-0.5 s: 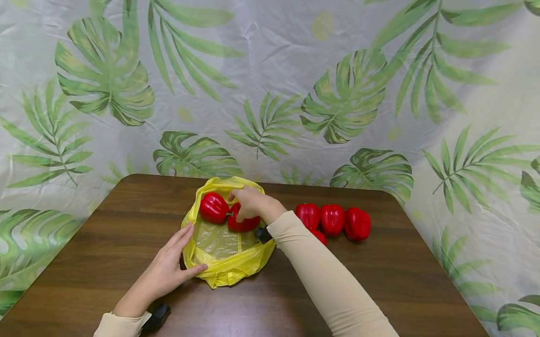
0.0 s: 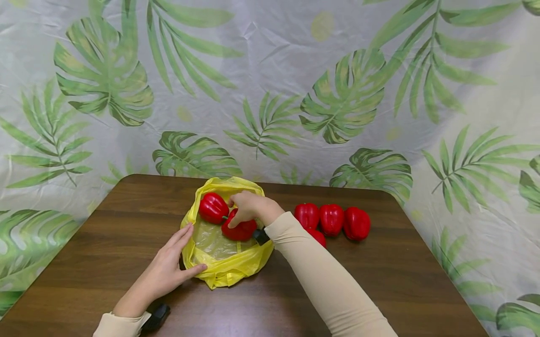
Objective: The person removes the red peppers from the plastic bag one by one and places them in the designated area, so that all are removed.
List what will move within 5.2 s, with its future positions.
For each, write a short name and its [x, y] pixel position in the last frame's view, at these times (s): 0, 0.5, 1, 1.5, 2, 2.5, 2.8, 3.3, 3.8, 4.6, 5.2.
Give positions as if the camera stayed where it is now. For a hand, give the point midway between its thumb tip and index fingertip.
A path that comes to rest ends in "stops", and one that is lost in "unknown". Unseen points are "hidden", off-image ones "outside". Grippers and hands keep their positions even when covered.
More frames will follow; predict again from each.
red bell pepper: [239, 227] [237, 228] [235, 224] [242, 222] [252, 225] [264, 230] [277, 233] [297, 238] [314, 242] [334, 243] [344, 245]
right hand: [234, 216] [234, 221] [232, 213] [240, 210] [252, 213] [263, 218] [277, 221] [298, 225] [315, 227] [337, 228] [346, 231]

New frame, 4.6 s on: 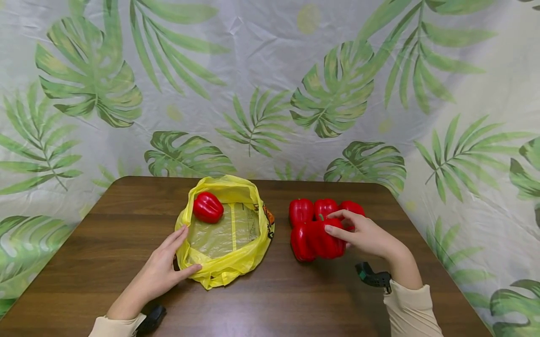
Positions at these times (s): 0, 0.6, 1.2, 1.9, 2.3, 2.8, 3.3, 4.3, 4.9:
red bell pepper: [327, 238] [337, 240] [341, 244] [338, 246] [337, 246] [336, 246] stops
right hand: [330, 223] [339, 225] [343, 231] [341, 234] [339, 234] [338, 233] [338, 234] [337, 212] [309, 197]

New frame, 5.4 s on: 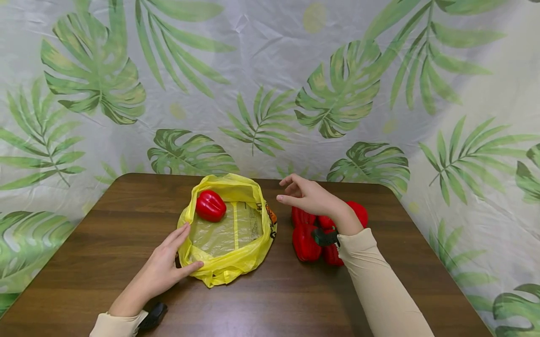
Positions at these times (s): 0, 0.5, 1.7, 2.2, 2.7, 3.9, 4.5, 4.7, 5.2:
red bell pepper: [211, 205] [211, 205] [211, 205] [211, 206] [210, 205] [211, 207] [216, 211] [218, 213] [220, 215]
right hand: [282, 192] [258, 190] [224, 194] [217, 197] [216, 199] [218, 202] [223, 205] stops

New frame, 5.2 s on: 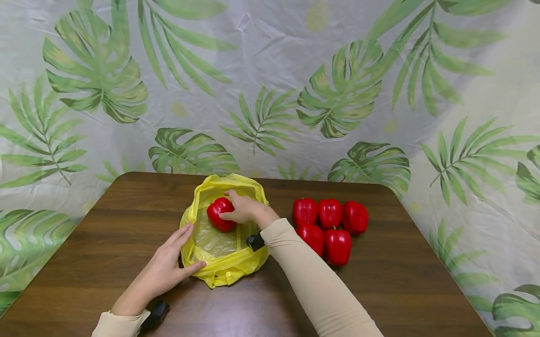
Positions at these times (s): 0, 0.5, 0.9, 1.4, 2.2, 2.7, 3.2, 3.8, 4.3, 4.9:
red bell pepper: [222, 214] [223, 215] [223, 217] [224, 217] [219, 215] [237, 210] [266, 211] [295, 215] [309, 218] [331, 225]
right hand: [227, 203] [227, 205] [229, 207] [230, 207] [226, 204] [245, 201] [275, 201] [305, 206] [319, 210] [341, 217]

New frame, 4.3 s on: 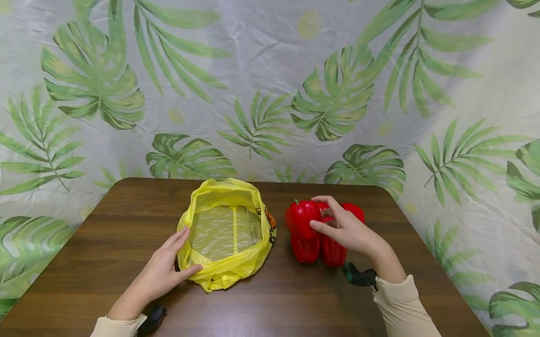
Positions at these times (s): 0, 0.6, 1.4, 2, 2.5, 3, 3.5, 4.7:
red bell pepper: [304, 219] [325, 226] [350, 233] [365, 236] [366, 241] [366, 245] [364, 247] [362, 249]
right hand: [314, 212] [336, 218] [362, 225] [377, 227] [377, 232] [375, 235] [373, 236] [369, 239]

